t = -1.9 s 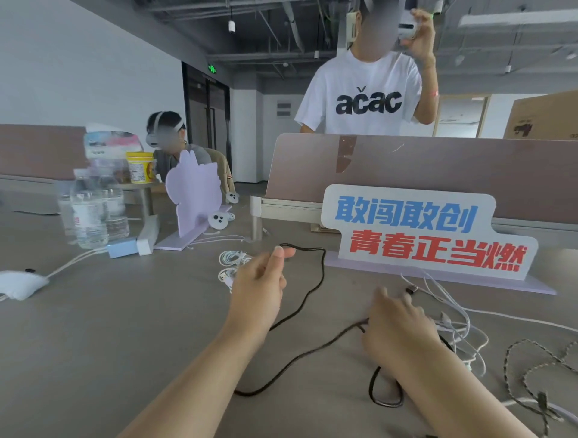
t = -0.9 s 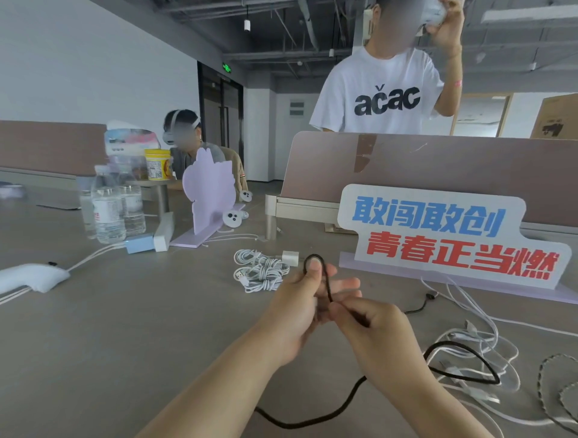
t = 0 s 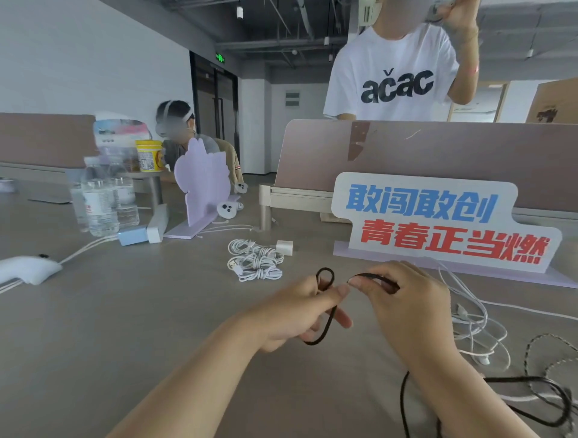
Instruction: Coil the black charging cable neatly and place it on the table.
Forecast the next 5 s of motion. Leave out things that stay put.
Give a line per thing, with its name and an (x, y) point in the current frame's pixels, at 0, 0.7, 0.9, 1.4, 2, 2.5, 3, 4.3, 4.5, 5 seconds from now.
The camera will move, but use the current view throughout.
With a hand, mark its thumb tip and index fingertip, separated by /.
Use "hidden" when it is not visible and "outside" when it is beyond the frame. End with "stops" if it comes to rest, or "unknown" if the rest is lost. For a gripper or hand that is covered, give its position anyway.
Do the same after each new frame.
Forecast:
black charging cable: (336, 307) (341, 304) (347, 292) (323, 263) (329, 249) (274, 271) (326, 296) (332, 314) (337, 307) (278, 265)
left hand: (347, 283)/(336, 296) (356, 310)/(357, 326) (358, 300)/(357, 334) (232, 228)/(265, 224) (297, 239)/(324, 261) (244, 235)/(265, 242) (326, 256)/(335, 304) (336, 265)/(340, 309) (361, 298)/(355, 332) (258, 230)/(288, 232)
right hand: (354, 277)/(357, 279) (352, 283)/(353, 286) (356, 283)/(355, 293) (362, 283)/(364, 310) (351, 280)/(345, 285) (341, 299)/(343, 314) (340, 285)/(341, 293) (343, 294)/(347, 289) (343, 289)/(346, 290) (337, 287)/(356, 325)

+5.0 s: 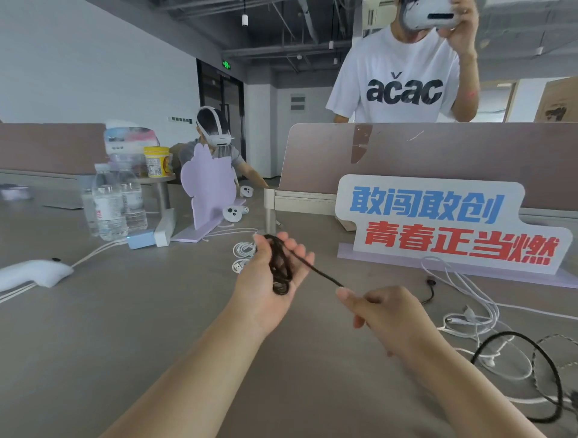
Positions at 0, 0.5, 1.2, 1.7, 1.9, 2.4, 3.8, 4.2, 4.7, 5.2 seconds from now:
black charging cable: (280, 266) (325, 315) (321, 288) (272, 273) (294, 308) (342, 315) (340, 312) (295, 269) (361, 333) (285, 279)
left hand: (261, 232)/(290, 234) (327, 269)/(329, 310) (322, 262)/(345, 280) (251, 238)/(277, 246) (285, 246)/(299, 273) (373, 316)/(363, 342) (355, 288)/(360, 323) (283, 231)/(317, 242) (383, 301)/(405, 355) (277, 249)/(290, 273)
right hand: (339, 288)/(358, 326) (338, 293)/(355, 301) (349, 275)/(350, 292) (345, 287)/(366, 309) (342, 291)/(354, 301) (341, 288)/(354, 297) (356, 284)/(356, 302) (364, 274)/(380, 300) (379, 283)/(391, 314) (340, 305)/(367, 328)

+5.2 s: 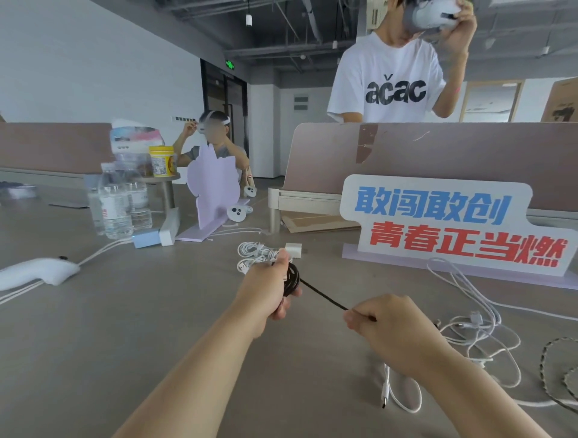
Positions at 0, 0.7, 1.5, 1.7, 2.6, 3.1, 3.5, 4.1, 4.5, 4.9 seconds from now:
black charging cable: (291, 279) (319, 301) (333, 288) (324, 286) (352, 311) (340, 288) (349, 298) (331, 279) (316, 280) (345, 306)
left hand: (283, 249)/(295, 272) (322, 267)/(320, 306) (309, 269)/(327, 245) (317, 272)/(332, 261) (348, 271)/(355, 314) (320, 280)/(343, 273) (348, 275)/(351, 309) (322, 260)/(322, 297) (307, 260)/(313, 291) (342, 273)/(339, 319)
right hand: (346, 306)/(374, 329) (337, 297)/(353, 312) (348, 291)/(354, 314) (348, 306)/(339, 322) (349, 282)/(361, 290) (352, 298)/(348, 318) (356, 298)/(360, 326) (332, 290)/(339, 317) (334, 294)/(343, 311) (349, 291)/(363, 299)

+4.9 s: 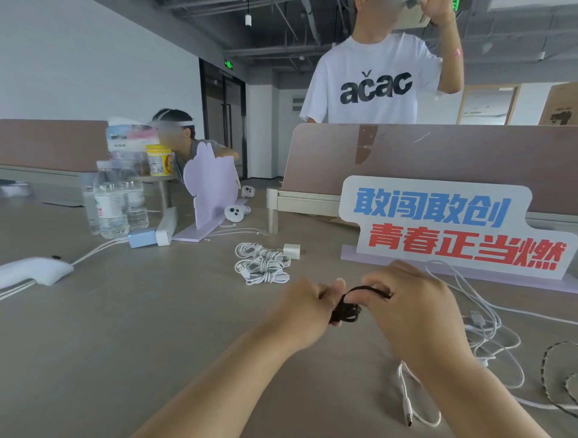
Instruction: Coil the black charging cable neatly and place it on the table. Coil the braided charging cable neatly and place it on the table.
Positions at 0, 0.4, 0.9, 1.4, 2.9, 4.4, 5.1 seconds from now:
black charging cable: (345, 309) (354, 309) (341, 290) (315, 280) (353, 292) (334, 281) (282, 310)
left hand: (342, 275)/(339, 322) (347, 286)/(356, 284) (366, 295)/(356, 300) (311, 259)/(327, 289) (347, 280)/(363, 304) (335, 267)/(344, 280) (267, 312)/(255, 306)
right hand: (349, 294)/(363, 302) (361, 282)/(361, 300) (359, 296)/(373, 323) (334, 290)/(361, 317) (360, 281)/(362, 289) (361, 283)/(345, 292) (295, 302)/(297, 298)

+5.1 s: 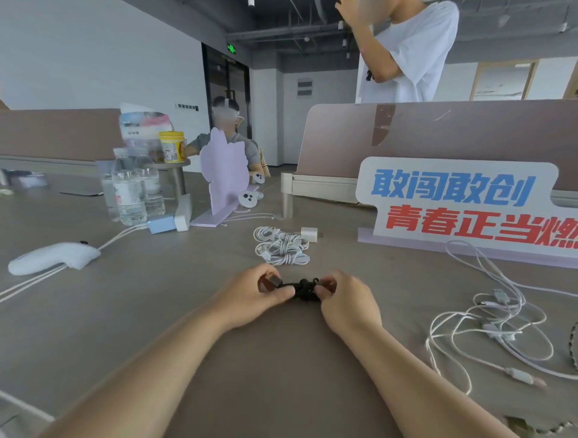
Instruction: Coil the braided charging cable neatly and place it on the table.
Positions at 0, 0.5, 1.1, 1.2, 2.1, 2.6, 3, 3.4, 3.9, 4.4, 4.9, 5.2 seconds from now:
black charging cable: (304, 290) (296, 265) (291, 266) stops
braided charging cable: (572, 352) (572, 352) (572, 352) (572, 352) outside outside outside outside (467, 278) (457, 298) (431, 250) (468, 303)
left hand: (292, 291)/(280, 285) (287, 258)/(287, 259) (417, 328)/(416, 313) (401, 316)/(409, 309) (461, 324)/(464, 313) (361, 273)/(376, 274) (380, 241)/(396, 259) (442, 252)/(429, 278) (308, 225)/(319, 226) (450, 289)/(444, 315) (293, 225)/(302, 221) (466, 268)/(457, 288)
right hand: (319, 282)/(320, 278) (341, 265)/(336, 262) (517, 361)/(487, 338) (510, 365)/(476, 336) (481, 313)/(464, 300) (467, 286)/(473, 308) (450, 296)/(474, 324) (463, 293)/(474, 314) (477, 290)/(490, 316) (461, 290)/(473, 319) (487, 287)/(506, 320) (457, 295)/(479, 321)

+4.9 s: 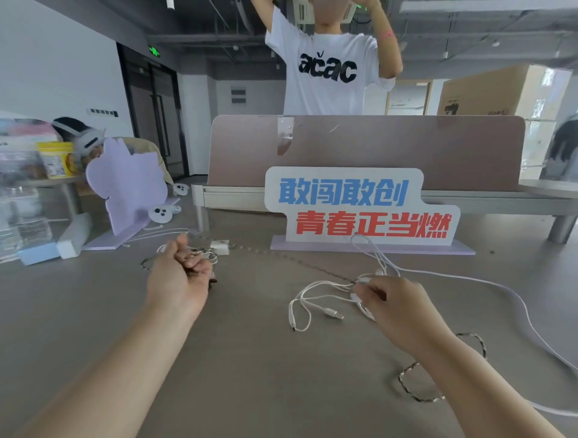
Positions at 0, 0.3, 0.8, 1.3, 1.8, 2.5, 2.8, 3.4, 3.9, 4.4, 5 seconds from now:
braided charging cable: (289, 258) (311, 307) (267, 263) (302, 293) (318, 328) (257, 266) (241, 264) (297, 296) (298, 300) (288, 305) (276, 285)
left hand: (181, 243)/(187, 238) (324, 271)/(328, 289) (230, 243)/(234, 257) (290, 254)/(304, 280) (332, 281)/(323, 315) (222, 241)/(231, 261) (193, 239)/(211, 256) (288, 248)/(294, 295) (276, 239)/(275, 269) (273, 239)/(284, 261) (223, 241)/(245, 248)
right hand: (358, 283)/(371, 311) (329, 295)/(344, 317) (351, 300)/(366, 320) (355, 285)/(357, 308) (332, 301)/(341, 323) (391, 267)/(378, 273) (444, 272)/(433, 273) (373, 275)/(381, 248) (326, 303)/(306, 297) (278, 276)/(272, 252) (294, 291)/(302, 314)

